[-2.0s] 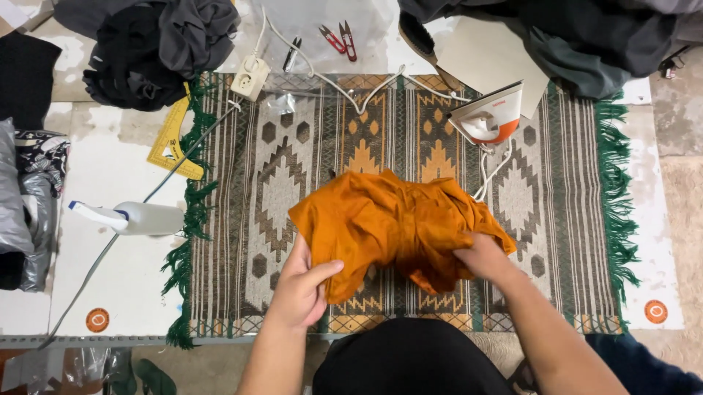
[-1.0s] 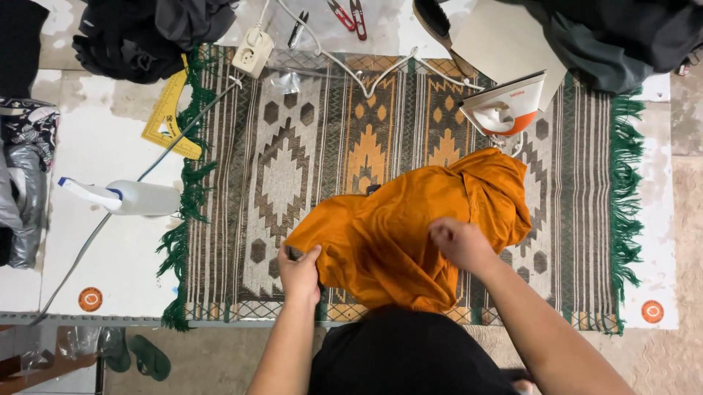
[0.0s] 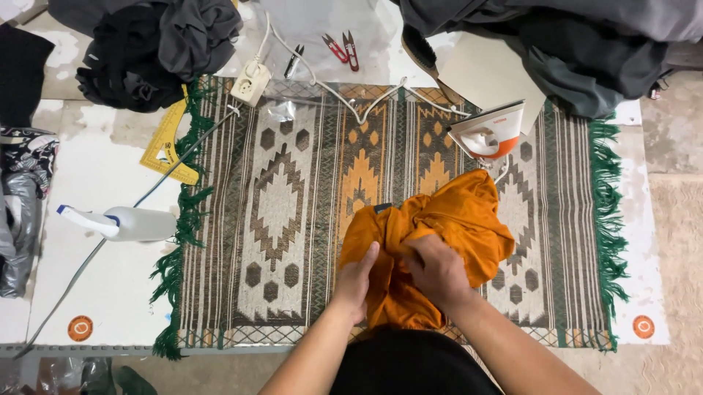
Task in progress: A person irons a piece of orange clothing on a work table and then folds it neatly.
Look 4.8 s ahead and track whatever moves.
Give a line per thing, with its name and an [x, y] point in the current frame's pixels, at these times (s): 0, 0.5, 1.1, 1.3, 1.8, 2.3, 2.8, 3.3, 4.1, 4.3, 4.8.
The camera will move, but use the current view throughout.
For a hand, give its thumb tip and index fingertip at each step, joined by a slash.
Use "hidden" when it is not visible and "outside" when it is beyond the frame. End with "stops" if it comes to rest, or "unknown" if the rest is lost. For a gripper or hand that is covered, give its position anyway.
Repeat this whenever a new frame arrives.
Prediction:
orange collared shirt: [426, 236] [428, 248] [423, 254] [408, 267] [395, 257] [421, 252] [432, 253] [421, 260] [410, 261] stops
left hand: [378, 243]/[361, 275] [385, 286]/[386, 283] [341, 266]/[349, 272] [297, 251]/[302, 254] [274, 286]/[283, 286] [341, 302]/[339, 303] [371, 280]/[366, 269] [362, 303]/[362, 300] [347, 314]/[350, 314] [346, 317]/[349, 317] [303, 282]/[308, 278]
right hand: [407, 253]/[407, 248] [428, 254]/[427, 252] [436, 227]/[429, 228] [434, 267]/[432, 246] [447, 222]/[455, 199] [413, 256]/[420, 262] [384, 300]/[380, 282] [388, 244]/[381, 220] [361, 242]/[355, 212] [349, 246]/[347, 222] [393, 230]/[402, 231]

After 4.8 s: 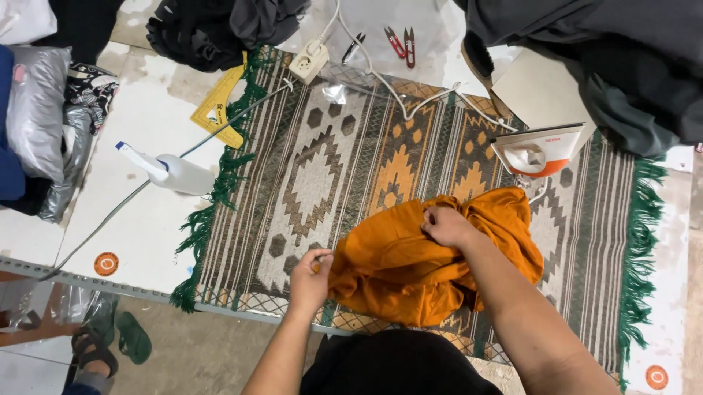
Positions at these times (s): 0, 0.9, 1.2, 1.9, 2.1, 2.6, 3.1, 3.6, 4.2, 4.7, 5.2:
orange collared shirt: [434, 258] [449, 265] [469, 264] stops
left hand: [329, 257]/[334, 254] [373, 276]/[385, 253] [420, 288]/[427, 261] [430, 300]/[431, 280] [428, 291]/[428, 272] [431, 294]/[432, 276] [433, 292]/[430, 275] [434, 293]/[430, 276] [432, 290]/[427, 280] [425, 285]/[423, 279] [430, 292]/[435, 292]
right hand: [423, 225]/[431, 227] [442, 259]/[440, 239] [439, 286]/[440, 278] [436, 286]/[432, 282] [442, 290]/[435, 279] [438, 292]/[454, 250] [438, 291]/[451, 253] [440, 294]/[450, 257] [432, 293]/[436, 264] [434, 290]/[433, 283] [430, 289]/[429, 285]

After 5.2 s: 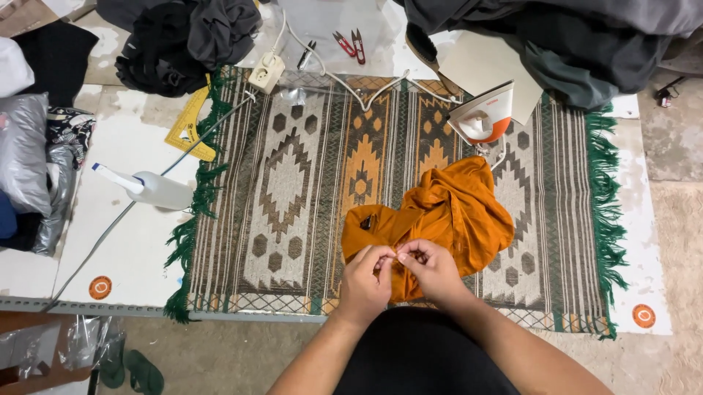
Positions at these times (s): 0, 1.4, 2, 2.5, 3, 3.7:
orange collared shirt: [431, 225] [435, 227] [427, 227] [407, 213] [411, 226] [410, 226]
left hand: [392, 255]/[396, 254] [394, 258]/[387, 267] [352, 233]/[356, 233] [294, 206]/[301, 204] [341, 239]/[332, 228] [341, 242]/[342, 243]
right hand: [398, 257]/[397, 253] [395, 254]/[394, 258] [400, 252]/[407, 245] [407, 245]/[414, 230] [417, 274]/[427, 254] [386, 255]/[400, 246]

